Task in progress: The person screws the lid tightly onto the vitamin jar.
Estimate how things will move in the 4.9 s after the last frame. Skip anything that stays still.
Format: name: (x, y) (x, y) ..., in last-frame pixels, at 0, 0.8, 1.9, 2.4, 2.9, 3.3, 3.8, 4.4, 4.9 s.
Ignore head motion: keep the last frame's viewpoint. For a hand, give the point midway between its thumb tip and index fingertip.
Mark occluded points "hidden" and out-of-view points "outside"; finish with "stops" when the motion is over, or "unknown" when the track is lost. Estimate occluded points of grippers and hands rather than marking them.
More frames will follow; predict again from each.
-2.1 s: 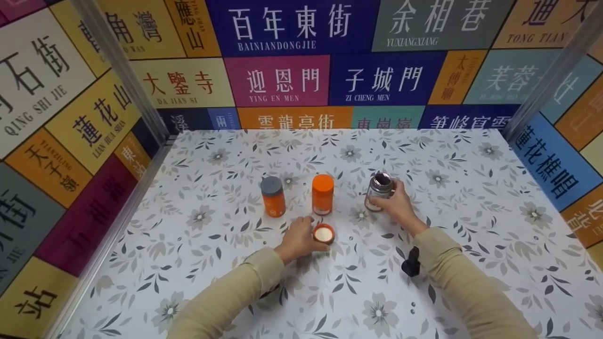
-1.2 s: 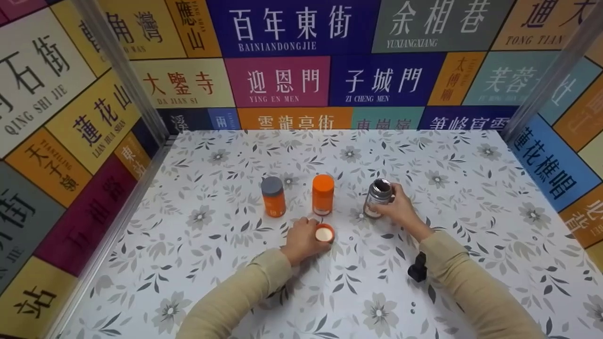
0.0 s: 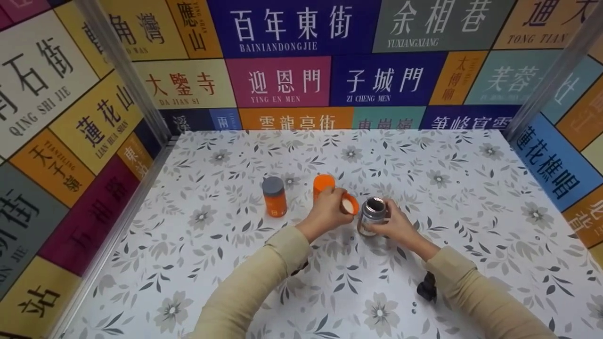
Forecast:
gray lid with orange interior: (349, 204) (376, 201) stops
left hand: (354, 203) (388, 199) (387, 199) (382, 198) (382, 199) (379, 196) (382, 195) (378, 196) (382, 199)

